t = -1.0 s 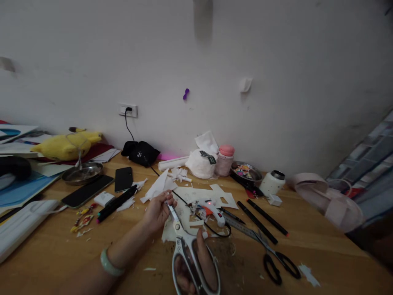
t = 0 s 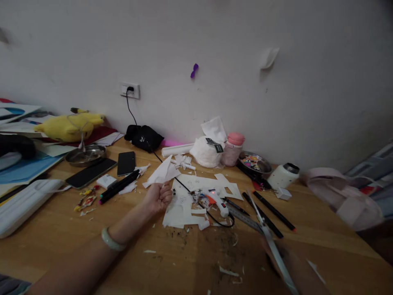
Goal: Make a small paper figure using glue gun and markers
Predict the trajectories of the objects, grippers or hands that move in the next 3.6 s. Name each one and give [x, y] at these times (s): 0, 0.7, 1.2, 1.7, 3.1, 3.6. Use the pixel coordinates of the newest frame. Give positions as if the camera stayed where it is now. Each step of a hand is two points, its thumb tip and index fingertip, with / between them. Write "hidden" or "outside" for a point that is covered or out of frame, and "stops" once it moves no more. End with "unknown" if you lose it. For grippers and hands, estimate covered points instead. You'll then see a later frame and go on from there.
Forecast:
small drawn paper figure cutout: hidden [169, 192] [169, 192] [166, 194] [192, 219] [189, 221]
left hand: [170, 188]/[163, 185] [208, 230]/[199, 248] [209, 234]/[208, 246] [208, 241]/[205, 245] [190, 204]/[200, 202] [189, 204]/[198, 205]

